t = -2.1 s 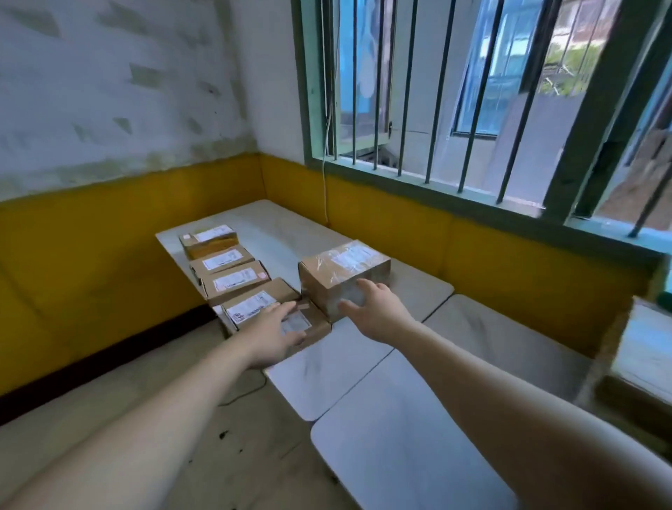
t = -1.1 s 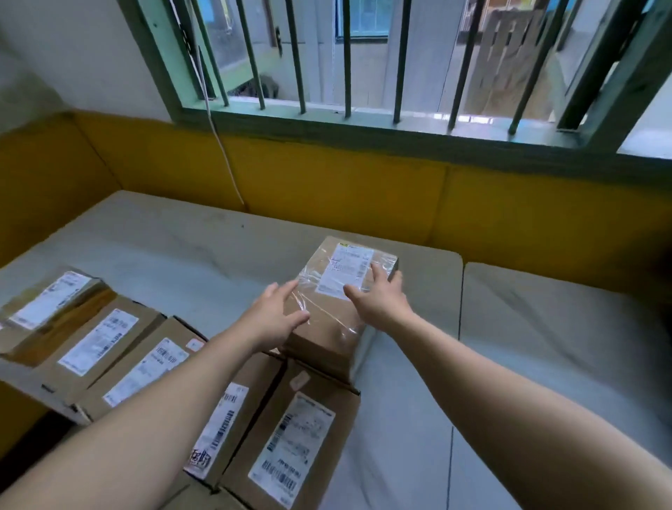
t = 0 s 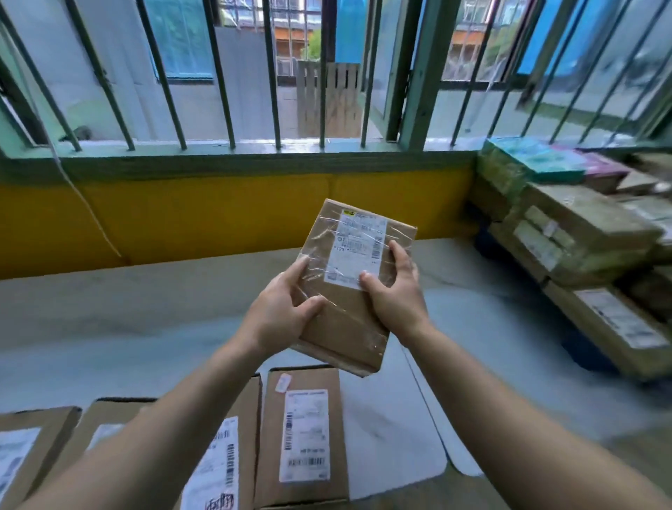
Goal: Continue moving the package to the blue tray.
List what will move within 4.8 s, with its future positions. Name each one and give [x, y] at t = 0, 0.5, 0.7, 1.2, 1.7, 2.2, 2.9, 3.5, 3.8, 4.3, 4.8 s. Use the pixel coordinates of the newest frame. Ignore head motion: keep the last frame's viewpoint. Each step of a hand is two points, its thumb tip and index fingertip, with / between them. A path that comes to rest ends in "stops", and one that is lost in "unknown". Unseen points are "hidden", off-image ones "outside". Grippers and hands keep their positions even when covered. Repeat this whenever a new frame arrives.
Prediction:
large cardboard box with clear tape: [350, 284] [657, 329] outside hidden outside outside outside outside outside outside outside
left hand: [324, 294]/[308, 250] [626, 343]/[615, 260] outside unknown
right hand: [365, 268]/[390, 236] outside outside unknown

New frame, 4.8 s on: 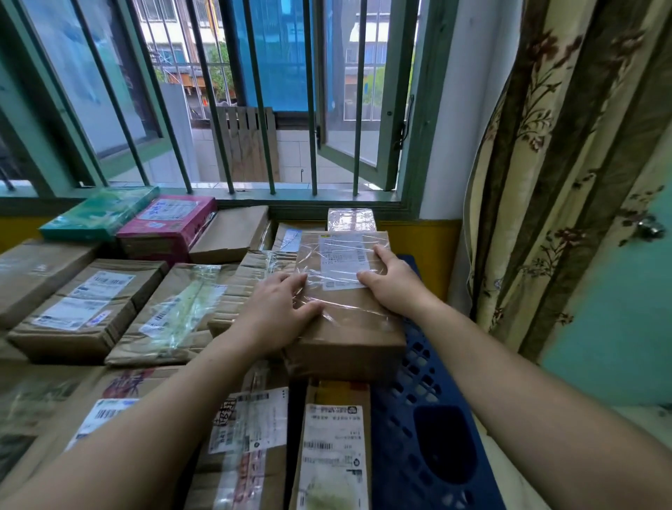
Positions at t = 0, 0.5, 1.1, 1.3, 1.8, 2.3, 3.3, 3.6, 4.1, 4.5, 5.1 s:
left hand: [323, 299]/[305, 265] [324, 284]/[308, 259] [308, 332]/[289, 289] [309, 396]/[287, 342] [314, 484]/[283, 420] [235, 434]/[218, 369] outside outside outside outside outside
right hand: [358, 268]/[375, 241] [353, 262]/[369, 241] [343, 275]/[359, 246] [336, 317]/[355, 280] [314, 436]/[326, 392] [234, 401]/[256, 351] outside outside outside outside outside

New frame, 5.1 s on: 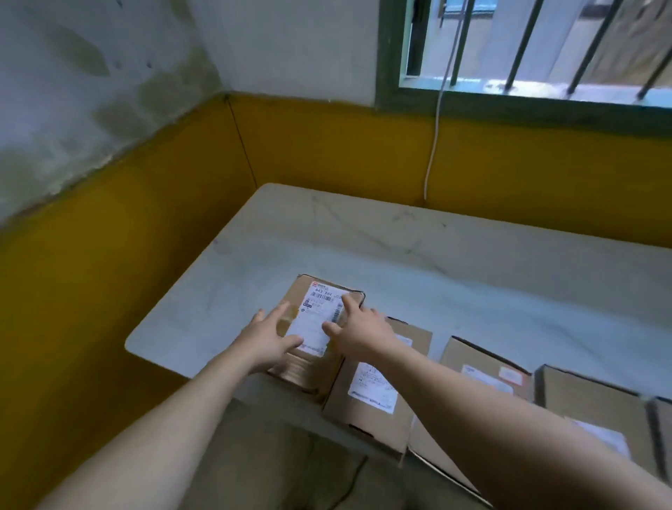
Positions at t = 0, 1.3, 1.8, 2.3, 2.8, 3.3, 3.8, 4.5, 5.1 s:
small cardboard box with yellow tape: [313, 331] hidden hidden hidden hidden outside outside stops

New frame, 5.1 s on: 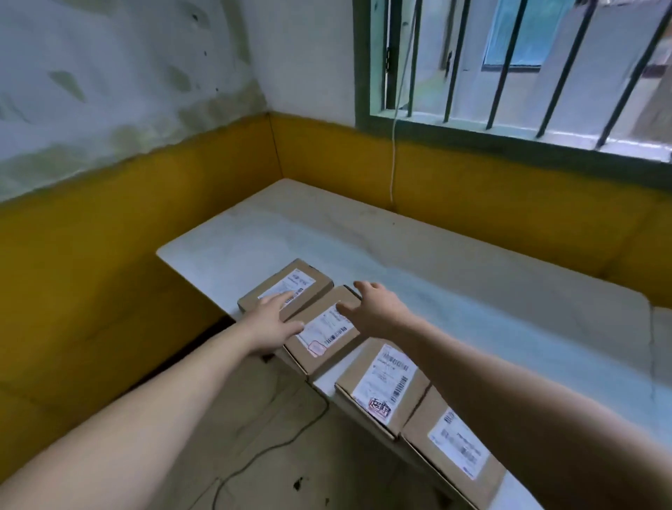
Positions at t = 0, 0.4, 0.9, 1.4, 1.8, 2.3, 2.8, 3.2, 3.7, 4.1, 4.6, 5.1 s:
flat cardboard box with white label: [286, 291] [288, 290] [291, 301] [298, 261] [413, 287] outside hidden hidden hidden hidden hidden hidden
left hand: [304, 320]/[291, 287] [282, 297]/[276, 274] [262, 305]/[273, 281] [266, 265]/[273, 232] [365, 295]/[384, 245] outside unknown
right hand: [334, 301]/[352, 281] [303, 292]/[323, 279] [284, 291]/[308, 289] [295, 250]/[317, 238] [416, 277]/[459, 260] unknown

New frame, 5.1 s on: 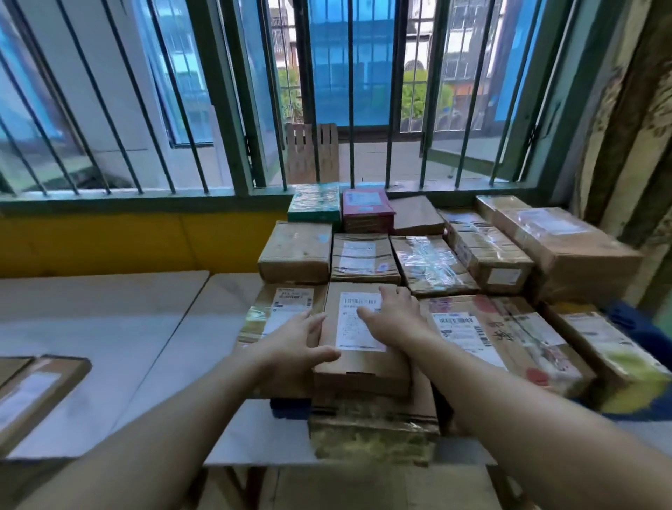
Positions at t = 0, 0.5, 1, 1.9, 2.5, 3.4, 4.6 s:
left hand: [342, 349]/[327, 306] [119, 359]/[109, 318] outside outside outside outside outside
right hand: [358, 304]/[382, 286] [151, 312]/[183, 280] outside outside outside outside outside

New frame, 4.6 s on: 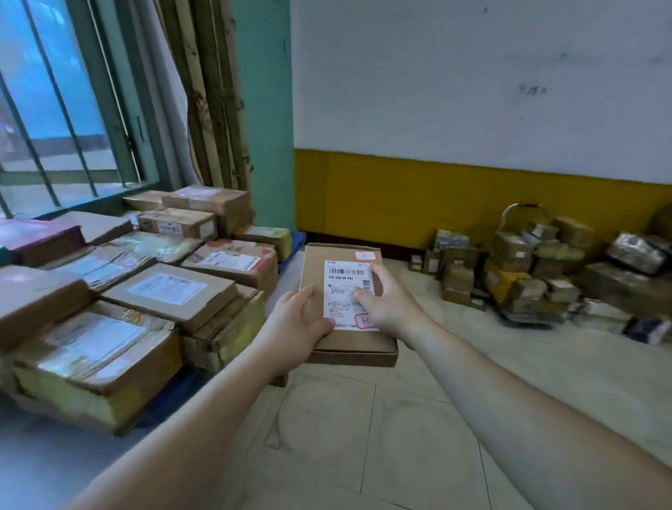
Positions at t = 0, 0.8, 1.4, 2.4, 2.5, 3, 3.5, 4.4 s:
flat cardboard box with red-stamped label: [348, 302] [304, 212] [231, 246] stops
left hand: [335, 314]/[312, 277] [303, 220]/[283, 203] [236, 250]/[204, 245] [183, 282]/[133, 278] [158, 320]/[94, 324] outside unknown
right hand: [353, 287]/[367, 261] [301, 207]/[302, 192] [218, 242]/[209, 228] [161, 256]/[137, 246] [126, 296]/[102, 286] outside unknown

